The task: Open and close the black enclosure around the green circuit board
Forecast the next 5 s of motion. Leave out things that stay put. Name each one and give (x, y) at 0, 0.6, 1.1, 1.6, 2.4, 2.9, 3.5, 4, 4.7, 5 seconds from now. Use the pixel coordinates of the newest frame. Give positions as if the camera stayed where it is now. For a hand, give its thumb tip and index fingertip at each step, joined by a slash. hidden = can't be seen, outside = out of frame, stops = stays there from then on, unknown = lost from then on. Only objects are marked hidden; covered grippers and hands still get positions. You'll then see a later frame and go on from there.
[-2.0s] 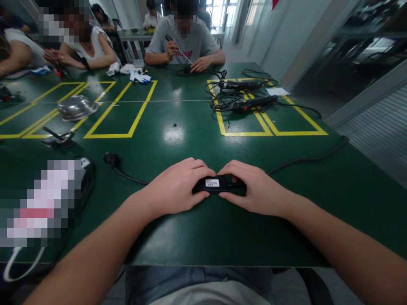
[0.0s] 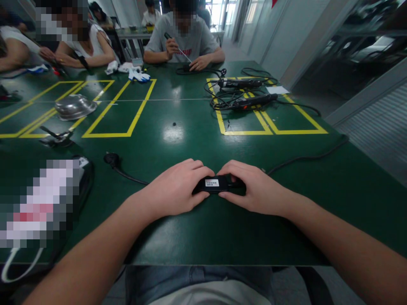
black enclosure cover with white label: (212, 183) (212, 183) (204, 164) (203, 168) (203, 168) (203, 168) (202, 167) (213, 177) (214, 185) (214, 185)
left hand: (205, 192)/(212, 182) (205, 193)/(211, 183) (197, 173)/(197, 167) (197, 182)/(193, 181) (189, 189)/(190, 189) (190, 189)/(188, 192) (196, 171)/(203, 163) (205, 186)/(213, 173) (206, 195)/(212, 184) (206, 195)/(210, 185)
right hand: (222, 192)/(218, 183) (222, 193)/(218, 183) (226, 185)/(228, 178) (229, 187)/(228, 185) (233, 184)/(233, 188) (231, 186)/(233, 190) (230, 186)/(229, 186) (236, 183)/(225, 168) (223, 195)/(222, 186) (222, 194)/(222, 185)

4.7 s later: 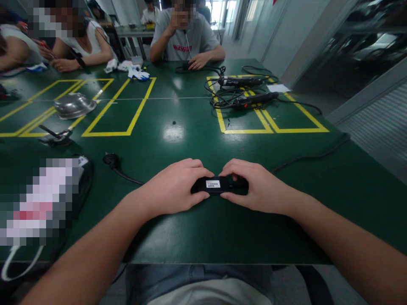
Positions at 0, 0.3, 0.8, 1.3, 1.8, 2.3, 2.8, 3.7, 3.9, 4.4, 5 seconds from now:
black enclosure cover with white label: (214, 184) (213, 183) (213, 184) (202, 164) (200, 164) (200, 164) (200, 164) (214, 185) stops
left hand: (205, 194)/(212, 183) (206, 194)/(209, 184) (206, 193)/(211, 184) (194, 171)/(194, 168) (197, 192)/(197, 191) (190, 190)/(193, 191) (192, 185)/(193, 191) (210, 193)/(216, 184) (208, 194)/(214, 185) (208, 195)/(212, 185) (211, 192)/(214, 182)
right hand: (223, 194)/(222, 185) (222, 193)/(222, 184) (222, 194)/(221, 184) (226, 182)/(225, 166) (228, 189)/(232, 189) (233, 188)/(234, 190) (232, 187)/(234, 190) (226, 198)/(220, 182) (225, 196)/(223, 187) (225, 194)/(224, 186) (224, 194)/(221, 181)

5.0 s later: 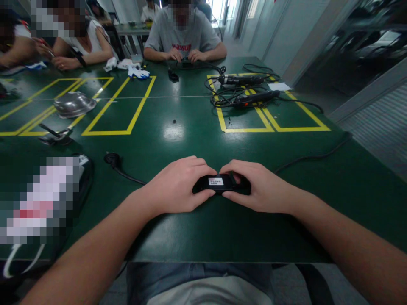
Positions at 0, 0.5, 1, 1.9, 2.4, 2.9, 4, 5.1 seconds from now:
black enclosure cover with white label: (216, 182) (201, 163) (200, 163) (200, 163) (214, 183) (214, 184) (213, 181) (213, 181)
left hand: (212, 191)/(215, 181) (199, 169)/(200, 162) (199, 191)/(196, 189) (196, 167)/(200, 157) (210, 194)/(217, 181) (209, 194)/(212, 183) stops
right hand: (225, 193)/(222, 180) (232, 188)/(234, 186) (229, 188)/(232, 187) (232, 186)/(228, 181) (224, 195)/(220, 180) (223, 193)/(222, 184) (221, 191)/(222, 181) (221, 191)/(221, 181)

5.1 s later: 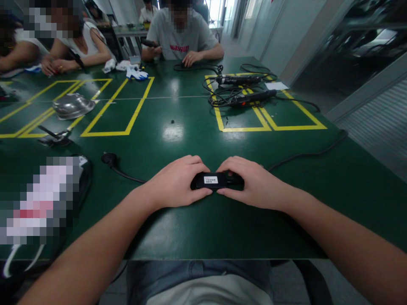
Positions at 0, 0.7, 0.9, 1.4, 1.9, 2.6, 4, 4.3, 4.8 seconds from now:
black enclosure cover with white label: (211, 180) (197, 158) (198, 160) (198, 161) (198, 161) (198, 161) (210, 179) stops
left hand: (208, 190)/(208, 180) (195, 165)/(194, 156) (197, 168)/(195, 160) (194, 184)/(193, 187) (190, 184)/(193, 185) (191, 182)/(190, 185) (206, 189)/(214, 176) stops
right hand: (219, 190)/(219, 180) (223, 179)/(225, 172) (225, 183)/(227, 180) (224, 183)/(225, 184) (228, 181)/(228, 184) (226, 182)/(229, 185) (219, 188)/(218, 180) stops

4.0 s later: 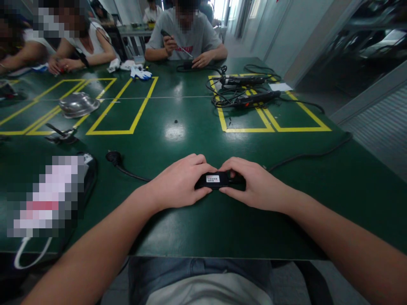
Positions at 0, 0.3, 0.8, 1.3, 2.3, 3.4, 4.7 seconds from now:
black enclosure cover with white label: (213, 179) (213, 179) (214, 178) (210, 163) (202, 163) (207, 165) (215, 181)
left hand: (208, 189)/(216, 176) (210, 188)/(216, 176) (211, 189)/(216, 177) (206, 171)/(212, 156) (198, 185)/(193, 187) (204, 174)/(209, 162) (210, 190)/(213, 180)
right hand: (222, 188)/(220, 179) (223, 188)/(220, 179) (223, 188)/(221, 179) (224, 181)/(227, 161) (229, 182)/(232, 186) (230, 186)/(220, 161) (224, 191)/(223, 182)

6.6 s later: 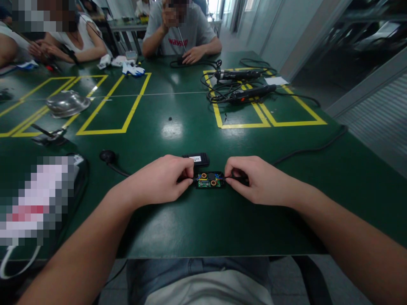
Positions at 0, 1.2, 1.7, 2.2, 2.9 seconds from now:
black enclosure cover with white label: (196, 159) (209, 177) stops
left hand: (189, 182)/(188, 186) (204, 186)/(210, 175) (204, 187)/(209, 177) (207, 188)/(211, 178) (207, 188)/(212, 178)
right hand: (228, 180)/(231, 183) (218, 187)/(217, 177) (218, 188)/(220, 179) stops

